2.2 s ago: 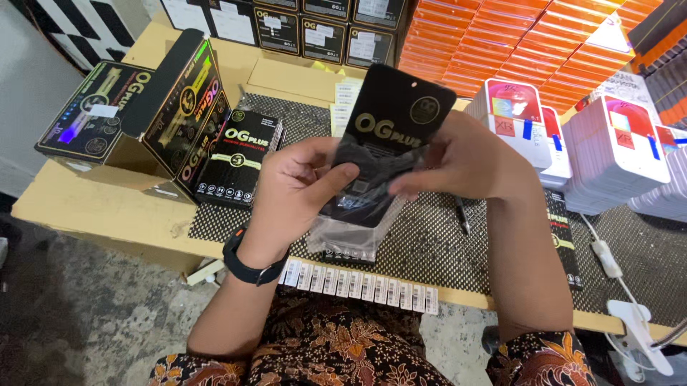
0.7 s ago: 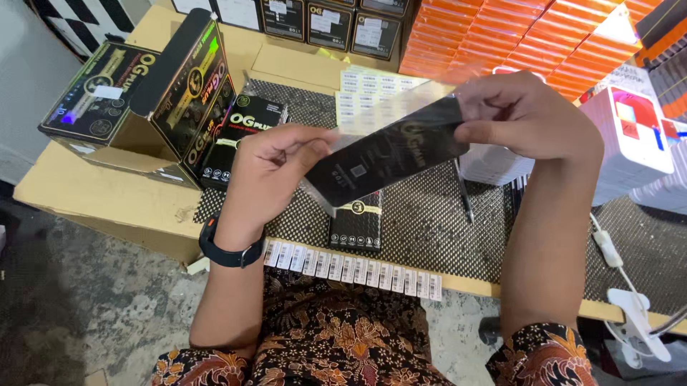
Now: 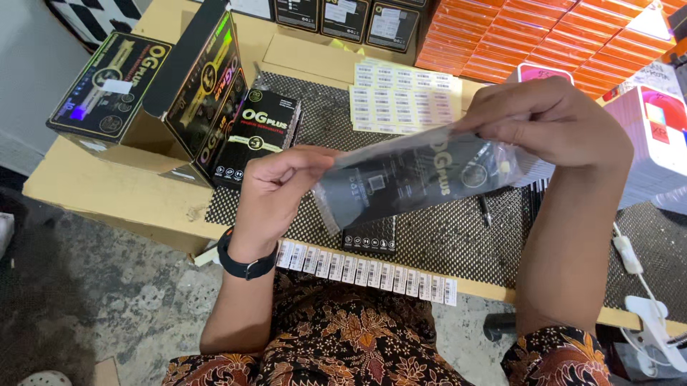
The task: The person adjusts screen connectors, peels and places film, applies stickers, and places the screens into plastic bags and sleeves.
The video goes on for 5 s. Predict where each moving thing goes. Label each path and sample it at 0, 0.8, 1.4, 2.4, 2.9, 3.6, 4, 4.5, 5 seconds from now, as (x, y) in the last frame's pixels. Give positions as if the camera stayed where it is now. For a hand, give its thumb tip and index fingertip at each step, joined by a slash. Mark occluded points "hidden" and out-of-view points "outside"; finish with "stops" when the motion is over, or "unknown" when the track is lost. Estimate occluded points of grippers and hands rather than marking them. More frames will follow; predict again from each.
phone screen with black OG Plus front: (419, 175) (439, 168) (519, 142) (520, 183) (443, 172) (402, 203) hidden hidden hidden
clear plastic bag: (421, 172) (441, 164) (520, 135) (521, 175) (450, 165) (412, 193) (405, 173) (481, 245) (568, 197)
black OG Plus sleeve: (370, 236) (370, 236) (375, 195) (377, 218) (380, 213) (383, 208) (390, 204) (450, 299) (551, 260)
left hand: (322, 168)/(332, 167) (361, 181)/(356, 169) (399, 246)/(389, 234) (388, 245)/(401, 168) (404, 229)/(385, 146) (399, 228)/(383, 156) (411, 230)/(369, 140) (422, 301)/(429, 294) (388, 284)/(406, 243)
right hand: (490, 135)/(458, 124) (485, 114)/(484, 115) (586, 94)/(606, 58) (572, 135)/(576, 98) (471, 134)/(467, 113) (400, 210)/(369, 169) (436, 237)/(410, 181) (499, 279)/(496, 251) (564, 284)/(576, 243)

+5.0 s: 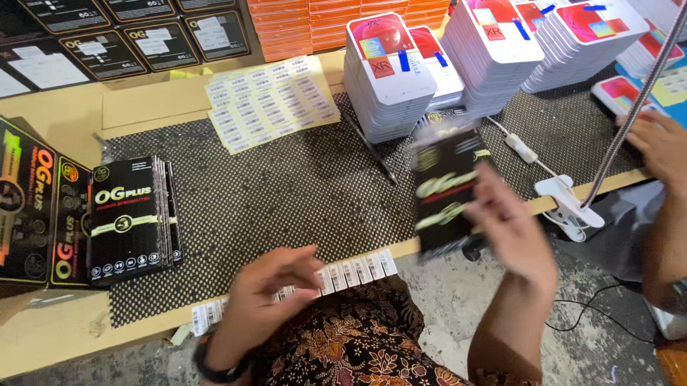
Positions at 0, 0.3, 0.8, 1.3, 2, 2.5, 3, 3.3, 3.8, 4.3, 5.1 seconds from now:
clear plastic bag: (442, 128) (467, 97) hidden hidden hidden hidden hidden hidden hidden hidden hidden
black OG Plus sleeve: (451, 193) (481, 150) (457, 142) (453, 140) (455, 140) (453, 141) (461, 153) stops
black OG Plus sleeve: (124, 219) (124, 219) (124, 219) (130, 221) (142, 246) (144, 251) (237, 271) (313, 271) (310, 267) (279, 246) (299, 259)
clear plastic bag: hidden hidden hidden hidden hidden hidden (278, 213) (373, 231) (371, 231) (403, 205) (441, 216)
phone screen with yellow back: hidden hidden hidden hidden hidden hidden hidden hidden hidden (400, 207) (439, 219)
left hand: (317, 294)/(315, 248) (202, 301)/(207, 277) (151, 289)/(131, 268) (165, 284)/(138, 253) (135, 284)/(115, 275) (132, 287)/(120, 282) (200, 317)/(191, 314) (290, 319)/(272, 273) (286, 310)/(265, 265) (255, 301)/(222, 258) (252, 300)/(250, 287)
right hand: (472, 207)/(468, 165) (492, 156)/(495, 126) (444, 174)/(459, 130) (442, 172)/(454, 130) (442, 172)/(455, 128) (441, 174)/(453, 131) (402, 208)/(397, 191) (358, 257)/(351, 255) (367, 234)/(331, 220) (462, 180)/(426, 172) (480, 183)/(448, 174)

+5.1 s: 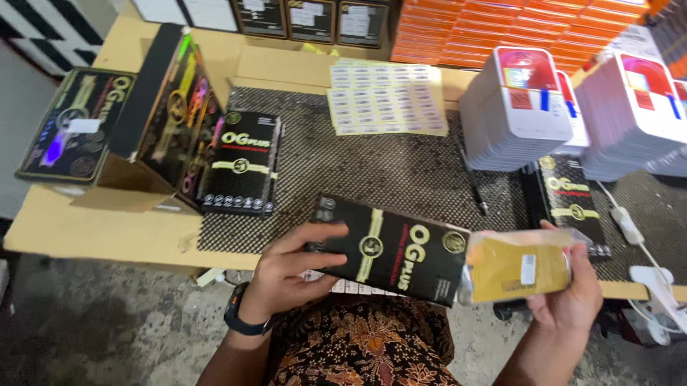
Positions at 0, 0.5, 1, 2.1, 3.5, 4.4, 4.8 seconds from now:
black OG Plus sleeve: (386, 251) (338, 201) (342, 193) stops
clear plastic bag: (523, 264) (541, 259) (495, 265) (424, 245) (409, 258) (284, 172) (303, 173)
phone screen with yellow back: (518, 266) (537, 261) (493, 267) (425, 248) (411, 260) (492, 235) (479, 218)
left hand: (338, 272)/(345, 259) (334, 282)/(341, 225) (366, 301)/(374, 230) (381, 266)/(379, 243) (369, 270)/(370, 253) (266, 213)/(262, 194) (303, 235)/(291, 191)
right hand: (583, 246)/(545, 225) (600, 251)/(566, 227) (568, 233)/(523, 219) (488, 225)/(485, 221) (479, 275)/(463, 256) (539, 239)/(535, 229) (524, 221)/(539, 230)

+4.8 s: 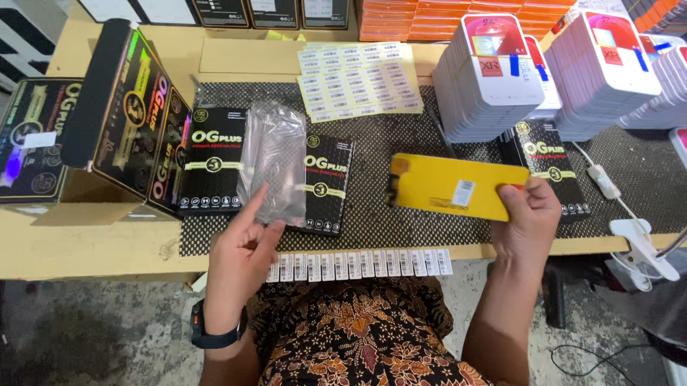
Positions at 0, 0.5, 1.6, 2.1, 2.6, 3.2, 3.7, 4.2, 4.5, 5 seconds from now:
phone screen with yellow back: (458, 188) (404, 206) (357, 132) (352, 150) (350, 148) (351, 147) (389, 162) (395, 160) (401, 164) (382, 167)
left hand: (282, 227)/(263, 183) (328, 238)/(340, 221) (361, 235)/(361, 159) (371, 236)/(354, 172) (346, 251)/(339, 165) (352, 240)/(345, 168) (392, 236)/(372, 175) (394, 267)/(384, 189) (397, 254)/(384, 195) (370, 234)/(372, 181)
right hand: (502, 186)/(517, 193) (454, 174)/(467, 149) (404, 255)/(372, 225) (369, 240)/(380, 274) (400, 233)/(362, 264) (397, 237)/(390, 204) (414, 219)/(411, 218) (406, 264)/(402, 218) (409, 259)/(406, 221) (401, 237)/(392, 226)

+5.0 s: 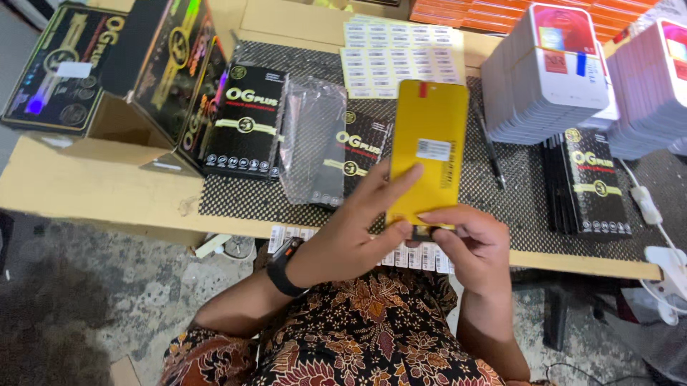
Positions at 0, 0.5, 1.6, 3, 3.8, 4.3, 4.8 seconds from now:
phone screen with yellow back: (427, 155) (425, 164) (406, 153) (466, 301) (458, 196) (465, 191) (440, 166)
translucent OG Plus printed film: hidden hidden hidden hidden (458, 196) (465, 191) (417, 201)
left hand: (407, 223)/(421, 167) (405, 215)/(419, 167) (400, 240)/(398, 188) (378, 316)/(436, 227) (402, 243)/(409, 215) (416, 258)/(424, 229) (410, 240)/(399, 235)
right hand: (433, 232)/(425, 219) (416, 245)/(427, 230) (446, 232)/(459, 220) (497, 171)/(491, 203) (532, 203)/(548, 186) (547, 166)/(554, 175) (414, 253)/(420, 250)

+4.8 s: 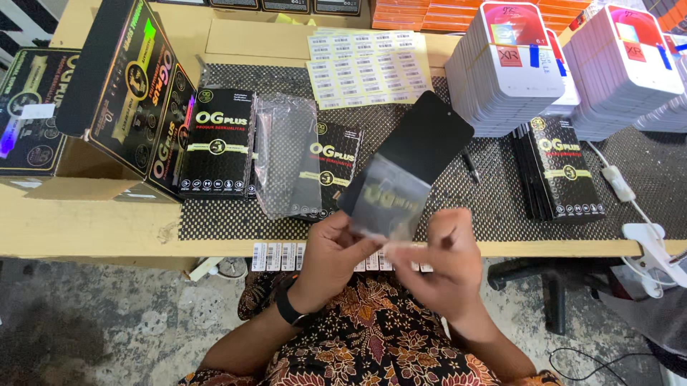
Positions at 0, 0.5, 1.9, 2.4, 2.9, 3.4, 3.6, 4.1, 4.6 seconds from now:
phone screen with yellow back: (408, 166) (391, 162) (383, 199) (380, 201) (380, 202) (380, 199) (378, 197) stops
translucent OG Plus printed film: (386, 204) (397, 262) (379, 279) (376, 281) (377, 280) (378, 280) (376, 279) (376, 277) (375, 265)
left hand: (387, 242)/(376, 238) (347, 239)/(327, 246) (306, 239)/(293, 190) (303, 239)/(289, 193) (302, 233)/(289, 190) (302, 232)/(289, 188) (300, 233)/(286, 188) (298, 231)/(286, 189) (301, 224)/(284, 185)
right hand: (390, 255)/(394, 251) (466, 303)/(468, 297) (467, 277)/(466, 272) (462, 275)/(462, 270) (465, 282)/(465, 277) (468, 283)/(467, 278) (466, 282)/(468, 274) (467, 280)/(468, 274) (466, 257)/(469, 251)

